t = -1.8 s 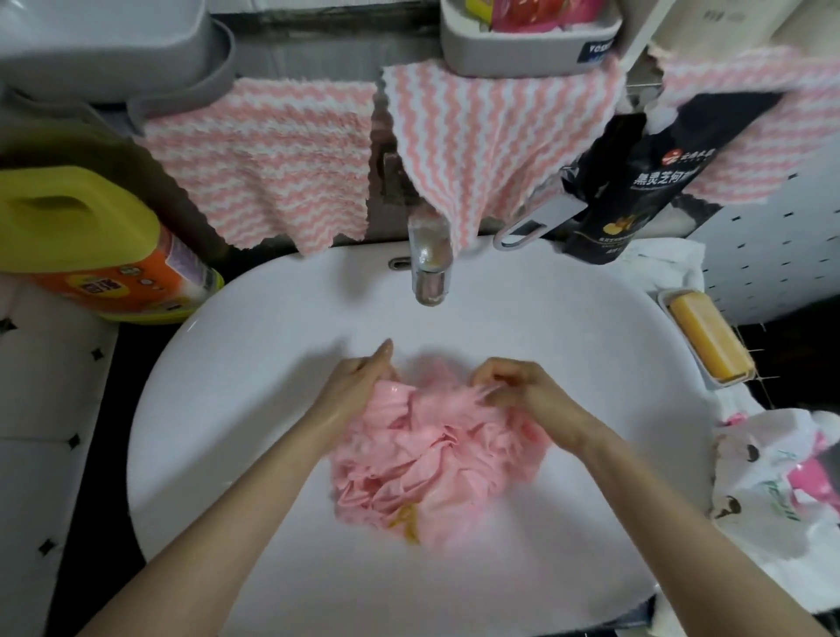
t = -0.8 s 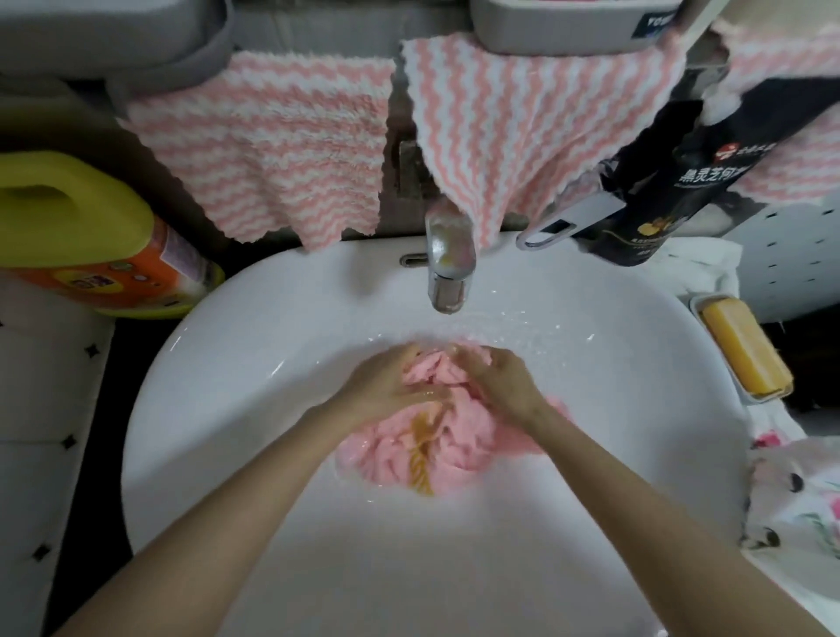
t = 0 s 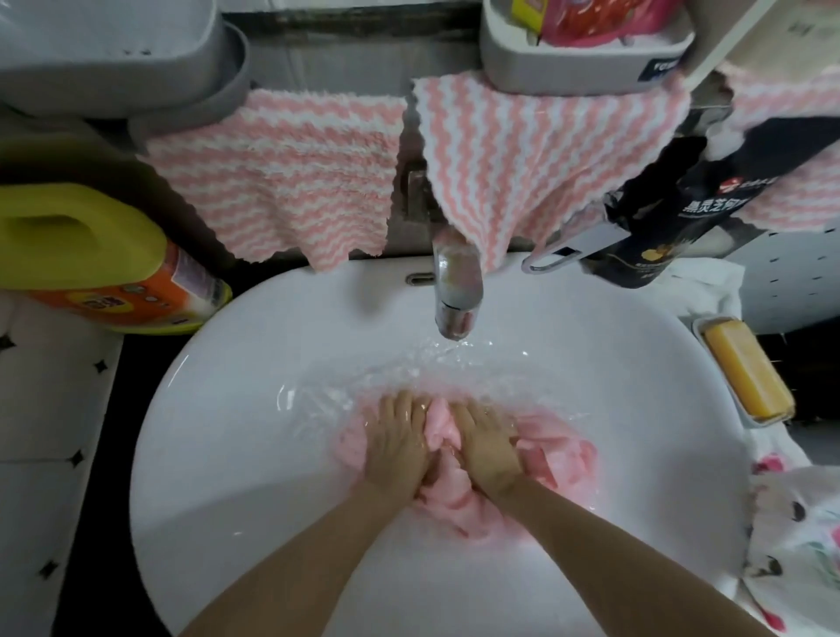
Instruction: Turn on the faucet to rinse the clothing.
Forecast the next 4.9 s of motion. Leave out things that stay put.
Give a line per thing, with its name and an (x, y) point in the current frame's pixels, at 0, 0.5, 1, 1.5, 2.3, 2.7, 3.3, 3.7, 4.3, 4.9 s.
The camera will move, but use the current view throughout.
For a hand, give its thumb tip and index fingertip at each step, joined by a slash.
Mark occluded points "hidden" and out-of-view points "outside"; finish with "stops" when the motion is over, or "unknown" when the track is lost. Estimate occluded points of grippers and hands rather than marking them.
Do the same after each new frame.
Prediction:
pink garment with gold lettering: (453, 466) (435, 456) (423, 447) (420, 484) (442, 464) (415, 441) (416, 441) (416, 452) (420, 434) (429, 443)
left hand: (430, 447)/(419, 416) (359, 425)/(336, 438) (413, 509)/(390, 402) (422, 459)/(410, 450) (402, 414)/(407, 412) (431, 488)/(419, 400) (412, 383)/(405, 376) (418, 485)/(398, 410) (411, 416)/(401, 377) (332, 421)/(314, 391)
right hand: (443, 442)/(449, 419) (497, 473)/(497, 392) (446, 479)/(444, 393) (499, 443)/(488, 422) (498, 434)/(482, 420) (404, 457)/(413, 387) (420, 380)/(435, 385) (413, 440)/(448, 383) (428, 416)/(429, 379) (563, 396)/(557, 398)

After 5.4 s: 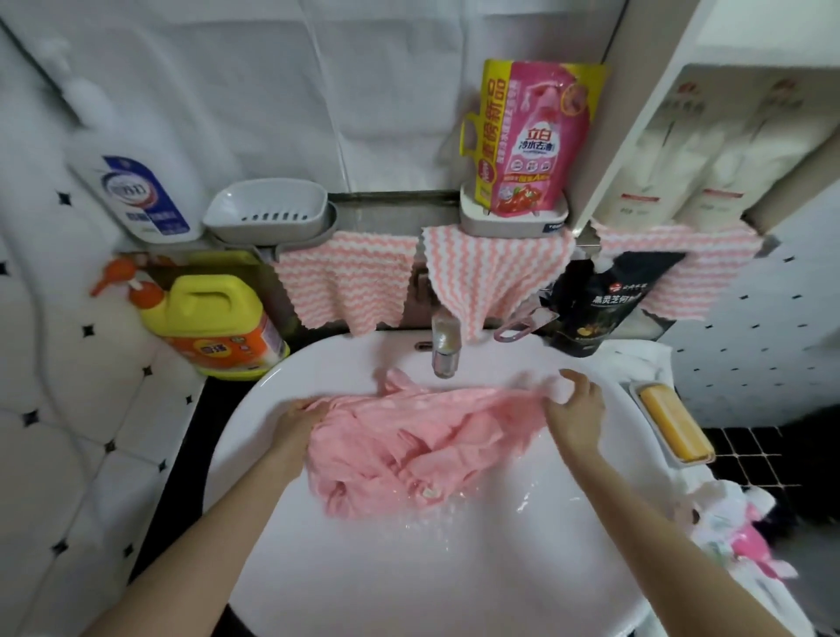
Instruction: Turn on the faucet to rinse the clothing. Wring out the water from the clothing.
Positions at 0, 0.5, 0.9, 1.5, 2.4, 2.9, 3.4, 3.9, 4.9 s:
pink garment with gold lettering: (417, 444) (419, 455) (423, 471) (430, 464) (464, 438) (484, 417) (459, 409) (435, 401) (337, 235)
left hand: (335, 400)/(329, 404) (420, 529)/(430, 485) (457, 417)/(453, 426) (453, 397)/(437, 384) (493, 332)/(480, 259) (350, 304)/(325, 283) (363, 307)/(330, 273) (428, 158)/(452, 108) (327, 151)/(324, 118)
right hand: (550, 399)/(558, 381) (447, 503)/(428, 496) (466, 461)/(480, 433) (497, 383)/(517, 396) (517, 164)/(531, 194) (616, 218)/(605, 224) (605, 205)/(631, 220) (459, 181)/(447, 113) outside

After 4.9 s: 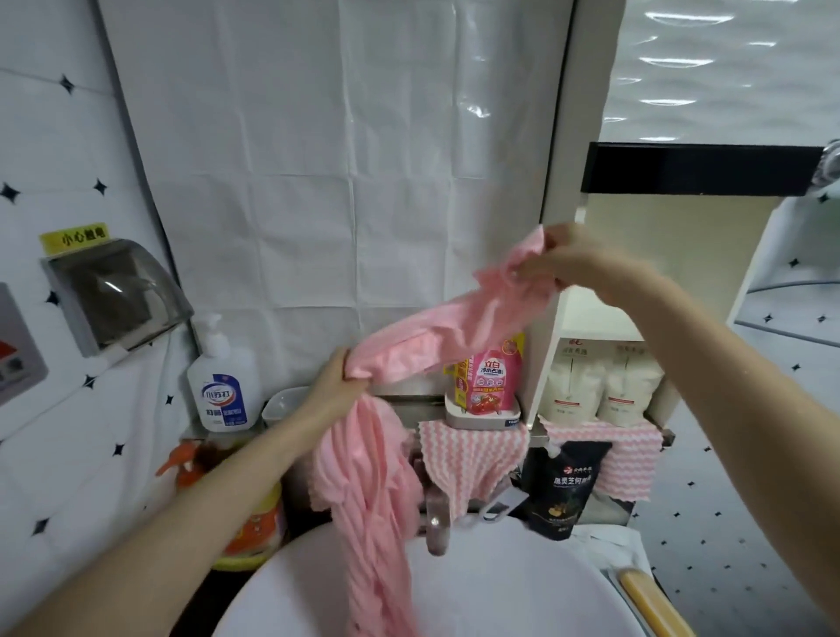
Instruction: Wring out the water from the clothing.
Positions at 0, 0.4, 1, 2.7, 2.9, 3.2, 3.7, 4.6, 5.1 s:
pink garment with gold lettering: (374, 427) (367, 453) (389, 484) (421, 505) (417, 516) (405, 498) (419, 509) (425, 492) (444, 517)
left hand: (369, 377)/(370, 361) (416, 345)/(425, 319) (393, 369)/(430, 328) (394, 533)/(402, 513) (392, 549)/(396, 523) (429, 473)/(407, 431) (433, 441)/(448, 379) (417, 579)/(419, 572) (412, 494)/(411, 452)
right hand: (512, 278)/(520, 270) (417, 378)/(424, 277) (397, 382)/(422, 382) unknown

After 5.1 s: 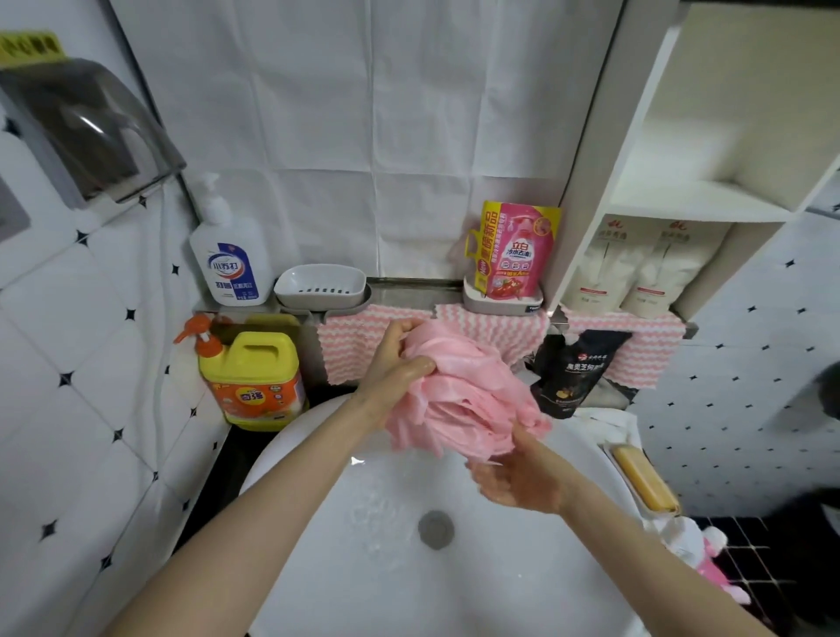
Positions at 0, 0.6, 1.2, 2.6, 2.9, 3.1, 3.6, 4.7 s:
pink garment with gold lettering: (459, 391) (452, 412) (447, 431) (439, 452) (443, 447) (451, 444) (454, 441) (442, 422)
left hand: (433, 367)/(432, 328) (456, 380)/(440, 330) (470, 422)/(460, 376) (464, 384)/(461, 377) (480, 393)/(469, 356) (454, 375)/(461, 368) (467, 388)/(463, 372) (451, 384)/(449, 385)
right hand: (502, 421)/(478, 462) (438, 393)/(438, 329) (439, 376)/(425, 339) (436, 340)/(452, 356) (431, 346)/(458, 351) (422, 345)/(442, 359) (412, 333)/(428, 350) (426, 330)/(421, 319)

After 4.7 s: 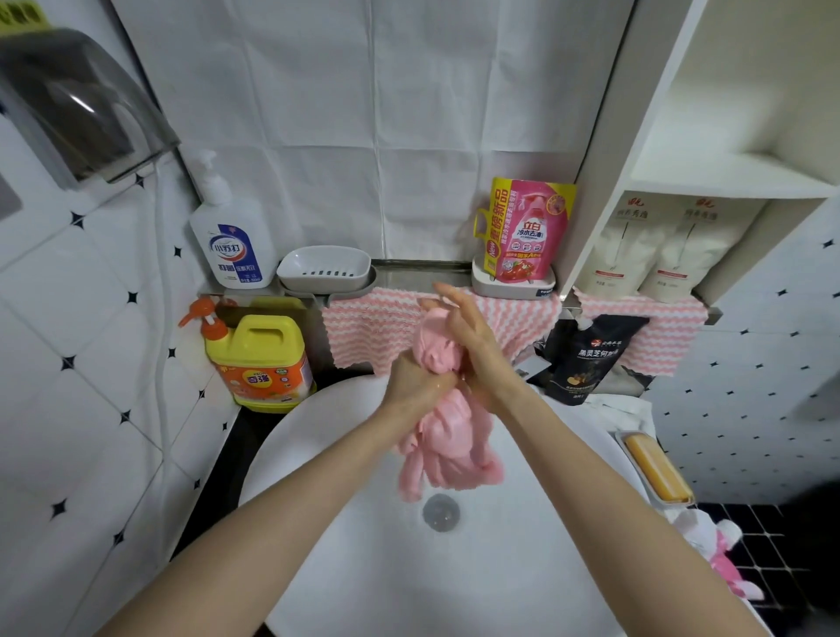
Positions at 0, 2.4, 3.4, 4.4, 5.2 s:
pink garment with gold lettering: (448, 410) (462, 345) (477, 329) (452, 348) (415, 297)
left hand: (457, 371)/(455, 372) (458, 398)/(452, 367) (442, 381)/(435, 370) (437, 402)/(432, 405) (466, 353)/(450, 344)
right hand: (431, 316)/(427, 303) (404, 355)/(405, 353) (444, 345)/(455, 347) (410, 357)/(422, 343) (407, 410)/(396, 406)

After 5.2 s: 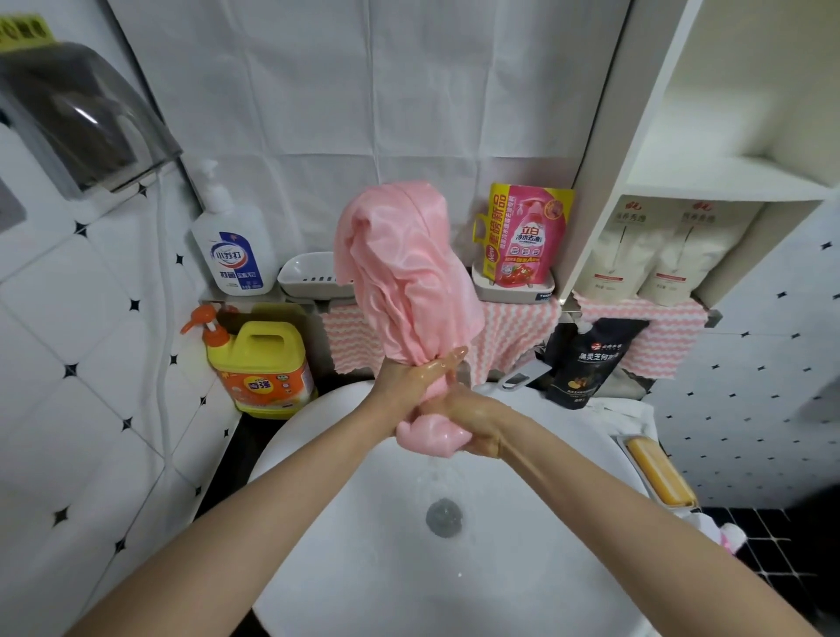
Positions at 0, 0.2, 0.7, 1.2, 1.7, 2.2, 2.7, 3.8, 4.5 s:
pink garment with gold lettering: (413, 302) (413, 302) (416, 278) (391, 270) (438, 267) (431, 270) (428, 262) (425, 255) (418, 335)
left hand: (465, 357)/(449, 349) (468, 351)/(443, 328) (461, 334)/(440, 330) (449, 322)/(439, 318) (487, 341)/(483, 353) (490, 325)/(487, 341) (493, 323)/(461, 352) (484, 327)/(450, 357) (417, 351)/(412, 349)
right hand: (407, 414)/(396, 411) (403, 403)/(395, 393) (424, 369)/(415, 373) (386, 403)/(404, 356) (411, 388)/(402, 375) (408, 385)/(417, 380) (408, 385)/(418, 389) (416, 401)/(441, 383) (417, 343)/(425, 275)

